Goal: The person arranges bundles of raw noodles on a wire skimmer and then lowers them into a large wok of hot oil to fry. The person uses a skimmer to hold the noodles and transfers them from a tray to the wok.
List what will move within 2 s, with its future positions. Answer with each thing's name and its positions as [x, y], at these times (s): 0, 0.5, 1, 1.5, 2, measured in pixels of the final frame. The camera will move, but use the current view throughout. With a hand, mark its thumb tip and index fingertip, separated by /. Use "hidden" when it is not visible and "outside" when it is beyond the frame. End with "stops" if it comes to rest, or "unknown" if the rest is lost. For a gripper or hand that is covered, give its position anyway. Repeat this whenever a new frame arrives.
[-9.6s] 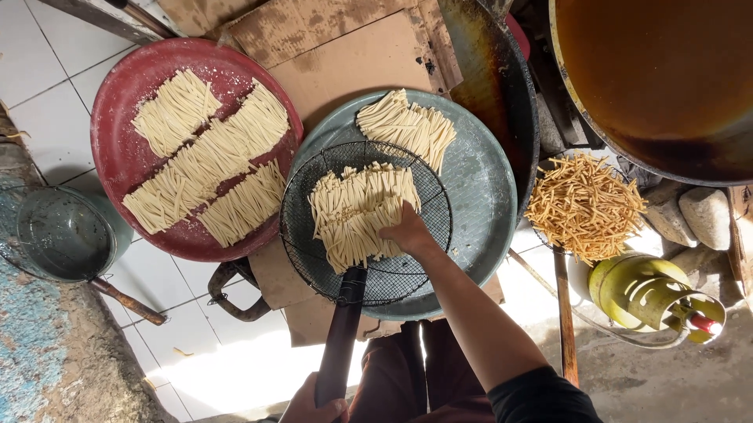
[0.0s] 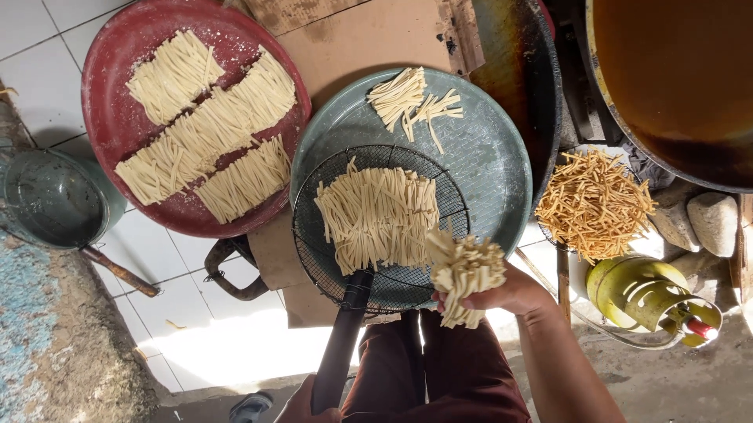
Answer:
bundle of raw noodles: [466, 275] [380, 236] [379, 241] [411, 254] [415, 241]
right hand: [462, 308]/[435, 233] [370, 258]/[383, 221] [370, 259]/[398, 227] [393, 275]/[405, 243] [408, 250]/[422, 228]

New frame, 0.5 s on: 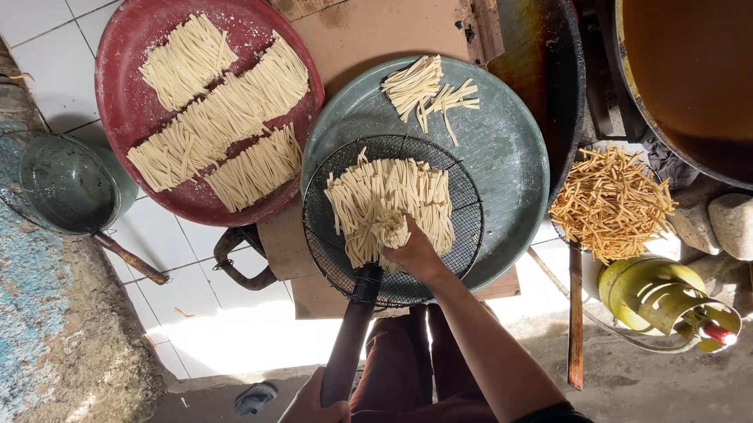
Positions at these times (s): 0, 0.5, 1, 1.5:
bundle of raw noodles: [389, 230] [388, 236] [421, 249] [425, 236]
right hand: [379, 252]/[393, 215] [379, 253]/[408, 221] [402, 270]/[415, 238] [418, 245]/[433, 223]

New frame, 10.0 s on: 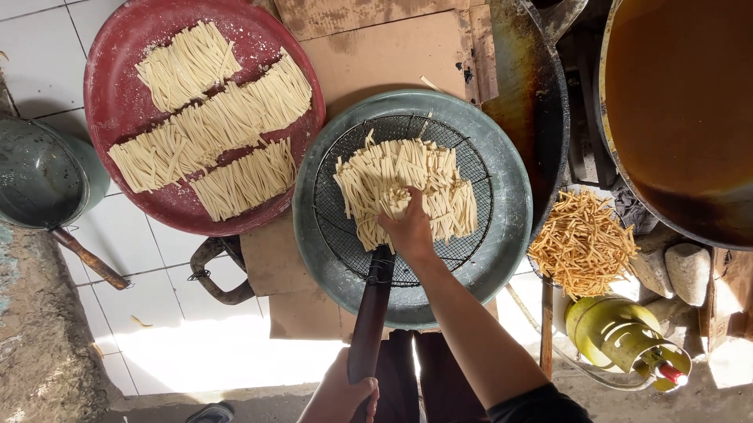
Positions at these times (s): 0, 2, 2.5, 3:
black wire skimmer with dark handle: [397, 220] [398, 228] [429, 211] [692, 210]
left hand: [371, 386]/[372, 363] [378, 386]/[368, 366] [414, 379]/[408, 361] outside
right hand: [378, 217]/[404, 192] [503, 150]/[503, 146] [436, 330]/[436, 326] outside

